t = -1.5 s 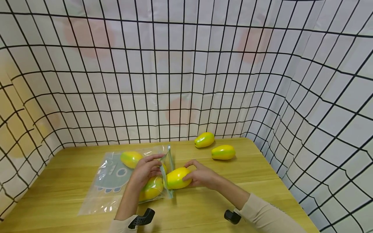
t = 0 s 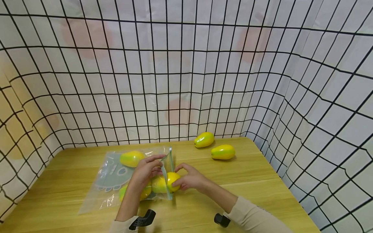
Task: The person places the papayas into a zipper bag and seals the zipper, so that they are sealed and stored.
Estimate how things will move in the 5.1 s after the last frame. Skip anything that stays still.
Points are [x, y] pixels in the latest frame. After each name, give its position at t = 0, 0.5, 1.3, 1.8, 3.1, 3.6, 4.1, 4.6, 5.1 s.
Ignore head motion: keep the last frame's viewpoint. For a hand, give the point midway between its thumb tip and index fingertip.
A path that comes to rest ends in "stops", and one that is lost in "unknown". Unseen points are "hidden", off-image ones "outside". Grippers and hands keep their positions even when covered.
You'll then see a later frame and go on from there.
yellow-green papaya: [166, 183] [162, 184] [155, 185] stops
yellow-green papaya: [135, 192] [130, 192] [122, 191] stops
right hand: [176, 177] [173, 178] [169, 177] [168, 177] [222, 137] [234, 138] [234, 145] [231, 148] [229, 148]

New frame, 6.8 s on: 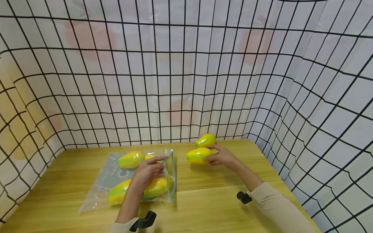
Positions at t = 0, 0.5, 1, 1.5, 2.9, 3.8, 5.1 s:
yellow-green papaya: [200, 156] [187, 160] [179, 163] [176, 166] [169, 168] [166, 167] [166, 166]
yellow-green papaya: [131, 160] [131, 160] [131, 160] [131, 160] [127, 161] [123, 161] [121, 161]
yellow-green papaya: [150, 159] [150, 159] [150, 159] [150, 159] [143, 164] [140, 165] [137, 166]
right hand: [207, 152] [196, 157] [186, 160] [182, 163] [174, 167] stops

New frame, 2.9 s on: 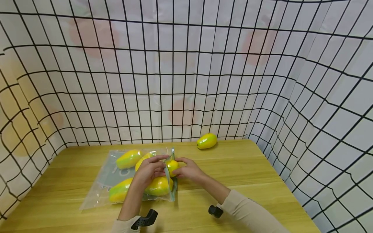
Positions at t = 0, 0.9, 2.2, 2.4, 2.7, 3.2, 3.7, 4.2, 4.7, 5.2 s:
yellow-green papaya: [145, 163] [141, 164] [138, 165] [137, 166] stops
right hand: [176, 166] [174, 167] [174, 168] [173, 168] [172, 167] [175, 166] [188, 156] [202, 141] [212, 134] [215, 133]

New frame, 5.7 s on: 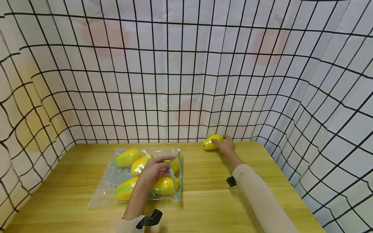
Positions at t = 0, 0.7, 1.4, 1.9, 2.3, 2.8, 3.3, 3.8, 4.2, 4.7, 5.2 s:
yellow-green papaya: [213, 142] [213, 142] [213, 143] [215, 146] [213, 146] [206, 150] [195, 160] [192, 170] [192, 175] [190, 177] [186, 179]
right hand: [221, 137] [221, 138] [221, 139] [222, 140] [218, 140] [211, 145] [201, 155] [198, 163] [198, 168] [195, 171] [193, 173]

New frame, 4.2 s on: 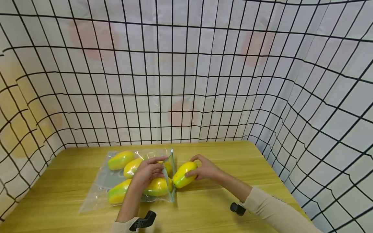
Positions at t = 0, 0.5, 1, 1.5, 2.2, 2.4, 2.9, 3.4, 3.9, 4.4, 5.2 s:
yellow-green papaya: [157, 187] [155, 188] [152, 188] [145, 190] [136, 190] [134, 189] [134, 189] [134, 190] [139, 189] stops
yellow-green papaya: [185, 175] [183, 177] [179, 179] [172, 181] [165, 183] [164, 183] [161, 183] [158, 185] stops
yellow-green papaya: [121, 192] [121, 192] [117, 192] [111, 191] [104, 189] [103, 188] [103, 185] stops
right hand: [191, 168] [188, 171] [186, 173] [181, 173] [176, 174] [174, 174] [173, 175] [170, 173] [170, 175] [176, 174] [187, 169]

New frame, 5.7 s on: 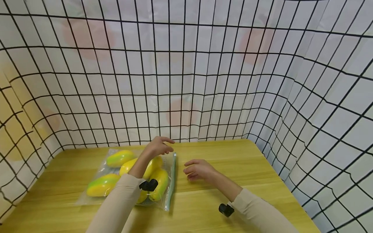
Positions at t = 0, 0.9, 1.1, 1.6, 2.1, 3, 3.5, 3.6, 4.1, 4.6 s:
left hand: [177, 146] [178, 153] [176, 152] [175, 151] [175, 150] [173, 148] [171, 147] [171, 147] [170, 145] [169, 144]
right hand: [187, 168] [184, 165] [183, 163] [179, 155] [177, 152] [176, 160] [175, 168] [175, 169] [175, 178] [176, 187]

